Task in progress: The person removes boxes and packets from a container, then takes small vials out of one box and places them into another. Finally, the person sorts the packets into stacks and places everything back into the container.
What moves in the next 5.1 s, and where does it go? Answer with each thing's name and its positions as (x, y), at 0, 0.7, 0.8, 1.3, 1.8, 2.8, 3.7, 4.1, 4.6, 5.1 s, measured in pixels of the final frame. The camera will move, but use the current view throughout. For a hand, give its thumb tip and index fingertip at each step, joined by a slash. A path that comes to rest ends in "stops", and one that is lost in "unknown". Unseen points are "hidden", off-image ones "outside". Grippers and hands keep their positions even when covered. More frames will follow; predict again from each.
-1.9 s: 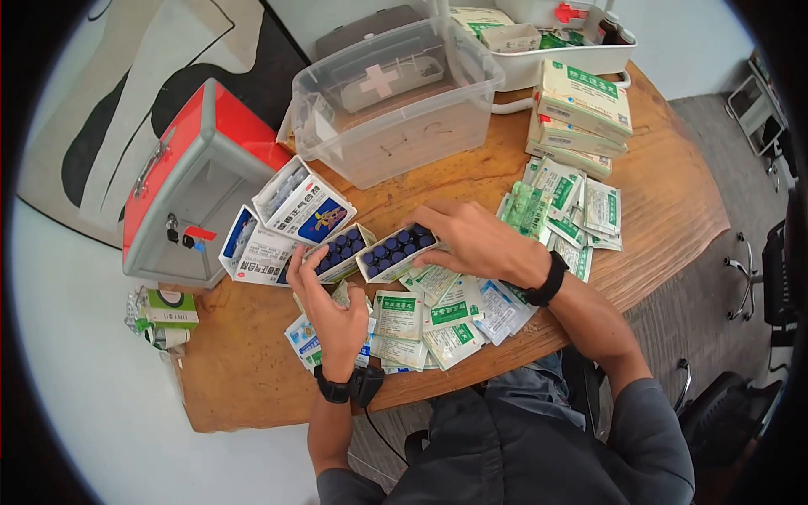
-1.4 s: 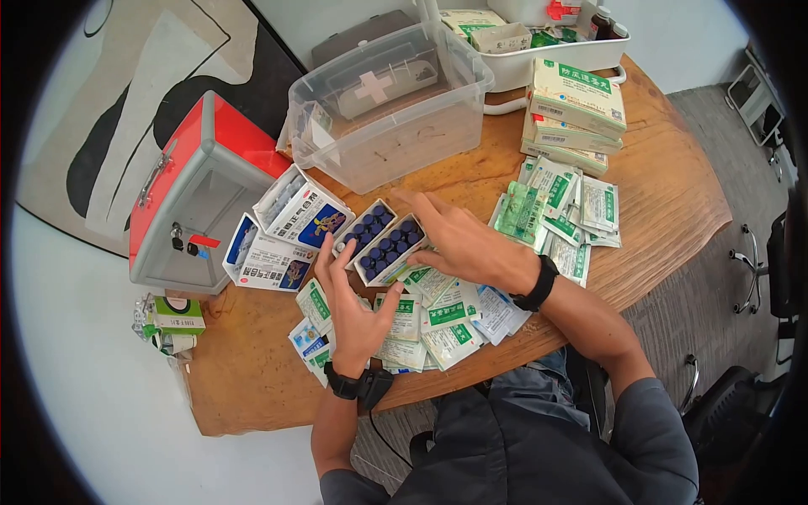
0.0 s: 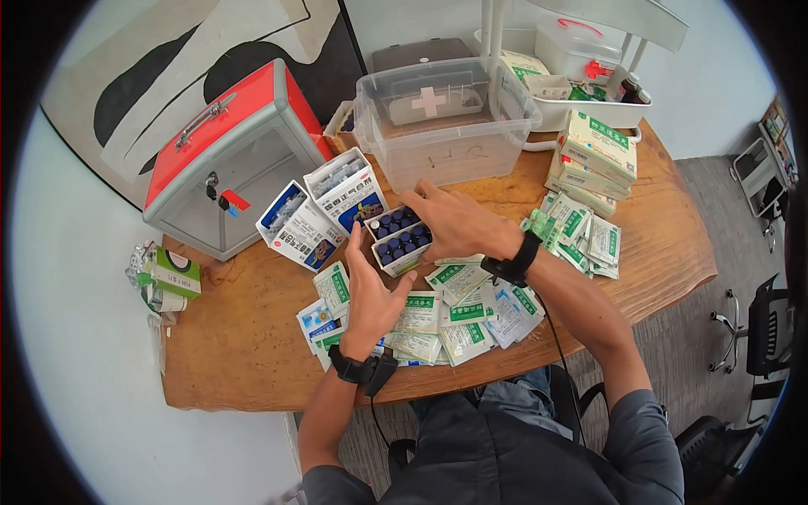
open box of blue-capped vials: (403, 249) (402, 232) stops
open box of blue-capped vials with one white cap: (393, 222) (387, 206) stops
translucent green packet: (540, 229) (540, 229) (540, 229) (528, 235) (516, 255) (503, 257) (496, 252) (493, 246) (492, 239) (495, 238)
pale blue and white sachet: (514, 313) (514, 313) (514, 313) (514, 313) (514, 313) (514, 313) (514, 313) (501, 302) (495, 273) (496, 277)
white and green sachet: hidden hidden hidden (463, 245) (463, 245) (456, 259) (453, 266) (446, 264) (443, 262) (449, 268)
left hand: (410, 274)/(358, 222) (411, 275)/(364, 225) (412, 274)/(366, 225) (453, 298)/(443, 256) (489, 342)/(477, 274) (487, 342)/(470, 265) (488, 325)/(475, 262) (482, 334)/(468, 261) (475, 329)/(468, 263) (476, 319)/(470, 265)
right hand: (427, 257)/(407, 205) (427, 237)/(403, 182) (441, 239)/(424, 180) (532, 266)/(535, 219) (544, 275)/(536, 241) (511, 297)/(518, 236) (508, 260)/(511, 223) (513, 332)/(480, 255) (507, 293)/(483, 246) (511, 246)/(504, 215)

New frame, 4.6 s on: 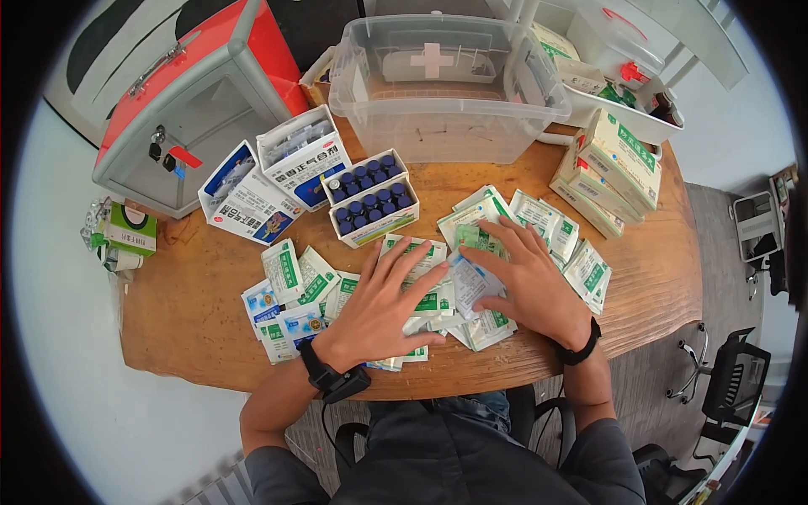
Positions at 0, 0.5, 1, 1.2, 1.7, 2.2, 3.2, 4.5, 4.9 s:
translucent green packet: (477, 241) (482, 241) (476, 244) (476, 244) (476, 244) (476, 244) (476, 244) (529, 232) (523, 232)
white and green sachet: (414, 256) (419, 266) (420, 257) (420, 257) (416, 264) (415, 266) (429, 268) (437, 289) (440, 281)
left hand: (439, 342)/(443, 267) (441, 333)/(446, 273) (455, 347)/(449, 261) (455, 345)/(450, 262) (453, 337)/(449, 269) (453, 339)/(445, 267) (466, 329)/(454, 258) (449, 333)/(458, 285) (460, 355)/(461, 273)
right hand: (483, 308)/(465, 251) (499, 255)/(498, 217) (496, 262)/(492, 217) (514, 267)/(516, 215) (505, 305)/(548, 249) (496, 307)/(520, 239) (522, 238)/(523, 199) (555, 233)/(560, 222) (511, 252)/(513, 194)

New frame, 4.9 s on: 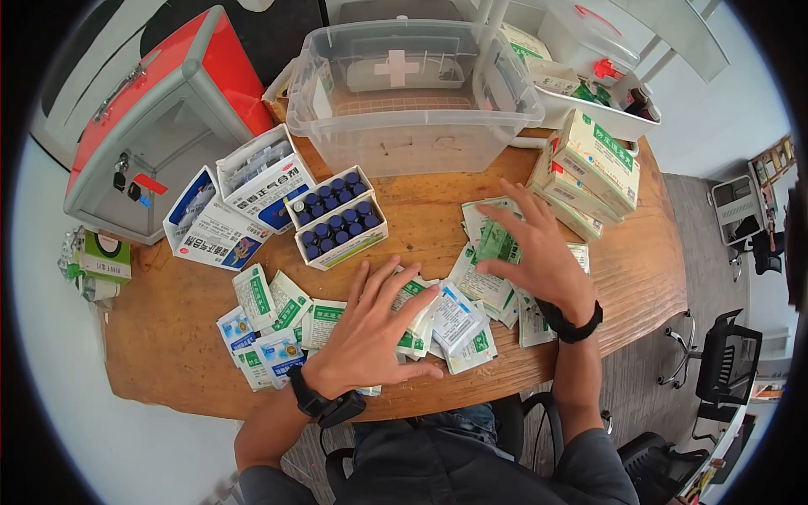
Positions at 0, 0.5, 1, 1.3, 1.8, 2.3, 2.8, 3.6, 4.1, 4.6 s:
cream and green medicine box: (600, 158) (600, 158) (600, 158) (600, 158) (610, 162) (615, 168) (437, 240) (408, 270) (404, 272) (397, 268)
translucent green packet: (497, 242) (509, 257) (529, 242) (532, 257) (532, 257) (532, 257) (532, 258) (530, 259) (520, 258) (523, 231)
white and green sachet: (414, 300) (410, 306) (415, 320) (417, 316) (419, 310) (415, 311) hidden hidden hidden hidden
left hand: (440, 374)/(435, 291) (417, 353)/(436, 300) (434, 368)/(435, 307) (437, 368)/(433, 304) (434, 350)/(430, 303) (425, 338)/(421, 298) (391, 327)/(368, 241) (371, 297)/(328, 225) (358, 288)/(324, 232) (344, 283)/(312, 229)
right hand: (486, 265)/(486, 206) (501, 285)/(492, 240) (495, 254)/(508, 221) (610, 175)/(629, 161) (612, 176)/(627, 172) (664, 192)/(676, 184) (510, 259)/(506, 260) (524, 271)/(517, 221) (512, 268)/(517, 236) (516, 217)/(521, 200)

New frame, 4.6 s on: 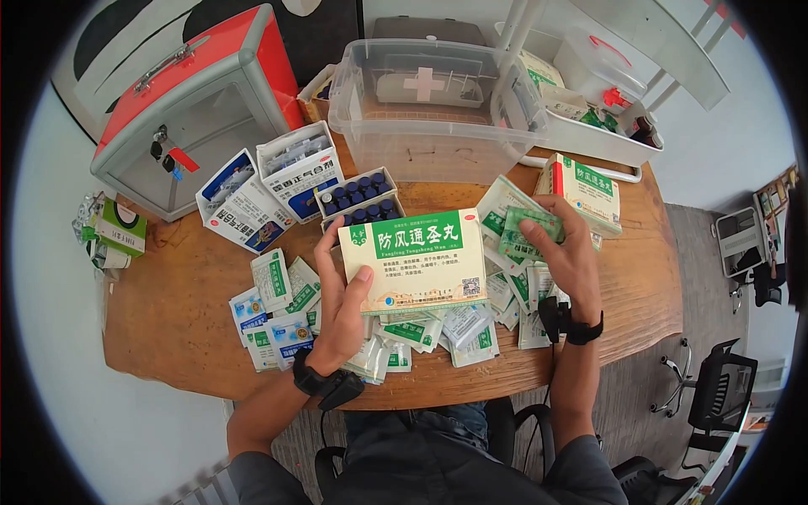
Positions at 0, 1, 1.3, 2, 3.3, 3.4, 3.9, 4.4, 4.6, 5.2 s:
cream and green medicine box: (413, 260) (423, 272) (417, 267) (428, 280) (434, 279) (434, 279) (420, 271) stops
translucent green packet: (528, 235) (507, 260) (501, 261) hidden hidden hidden hidden hidden hidden hidden
bunch of white and green sachets: hidden hidden hidden hidden hidden hidden hidden (549, 277) (543, 274) (533, 257)
left hand: (366, 267)/(339, 217) (381, 271)/(356, 219) (380, 269)/(349, 219) (393, 280)/(357, 220) (401, 285)/(365, 224) (401, 285)/(366, 224) (391, 278)/(354, 217) stops
right hand: (522, 223)/(527, 209) (485, 259)/(486, 241) (498, 262)/(487, 226) (483, 302)/(455, 275) (481, 273)/(458, 253) (478, 273)/(456, 255) (503, 251)/(489, 231) (550, 286)/(564, 253) (537, 292)/(546, 249) (525, 256)/(537, 234)

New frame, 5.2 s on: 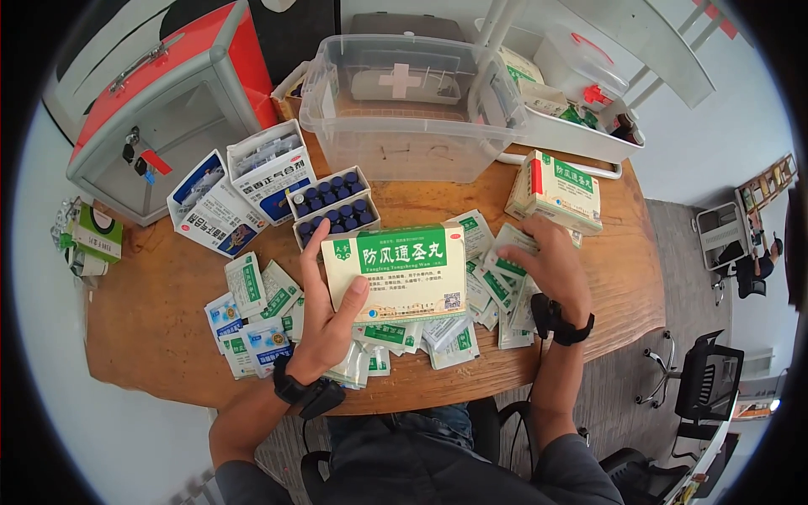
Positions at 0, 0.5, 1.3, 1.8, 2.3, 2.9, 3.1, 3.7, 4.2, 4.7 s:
bunch of white and green sachets: (511, 256) (507, 226) (491, 223) (474, 223) (474, 223) (475, 226) (478, 228) (478, 223) (477, 224) (492, 209)
right hand: (503, 255)/(516, 233) (504, 220)/(519, 217) (497, 228)/(509, 218) (472, 250)/(485, 215) (474, 247)/(490, 222) (485, 236)/(490, 209) (483, 240)/(485, 217) (485, 235)/(489, 219) (485, 235)/(491, 218) (501, 219)/(505, 200)

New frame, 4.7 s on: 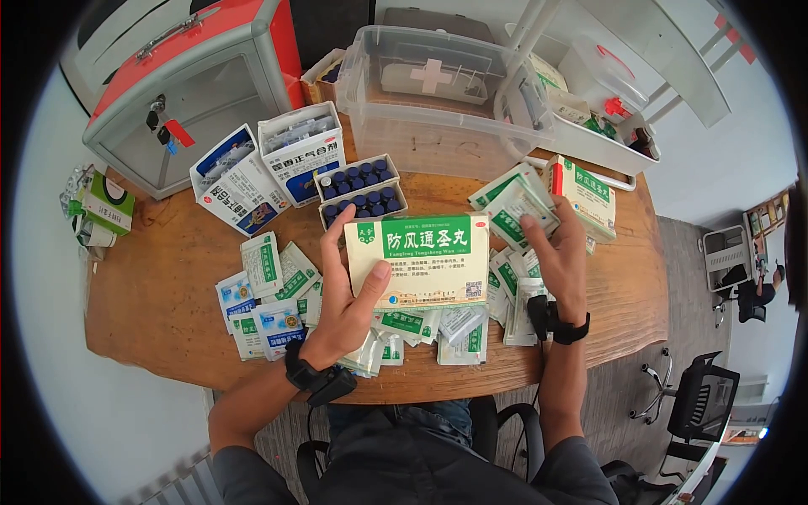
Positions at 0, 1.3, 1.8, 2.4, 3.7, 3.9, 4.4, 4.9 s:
cream and green medicine box: (418, 261) (407, 250) (408, 251) (412, 255) (431, 265) (432, 266) (433, 270) (415, 260)
bunch of white and green sachets: (516, 207) (523, 216) (506, 231) (501, 254) hidden hidden hidden hidden
left hand: (384, 264)/(351, 207) (365, 253)/(334, 206) (362, 254)/(337, 205) (366, 256)/(340, 205) (398, 278)/(362, 210) (401, 283)/(367, 215) (408, 287)/(373, 221) (392, 271)/(355, 214)
right hand: (524, 217)/(529, 200) (534, 222)/(537, 197) (511, 234)/(508, 213) (494, 254)/(491, 229) (484, 268)/(474, 237) (482, 262)/(474, 234) (479, 270)/(470, 237) (507, 240)/(498, 216)

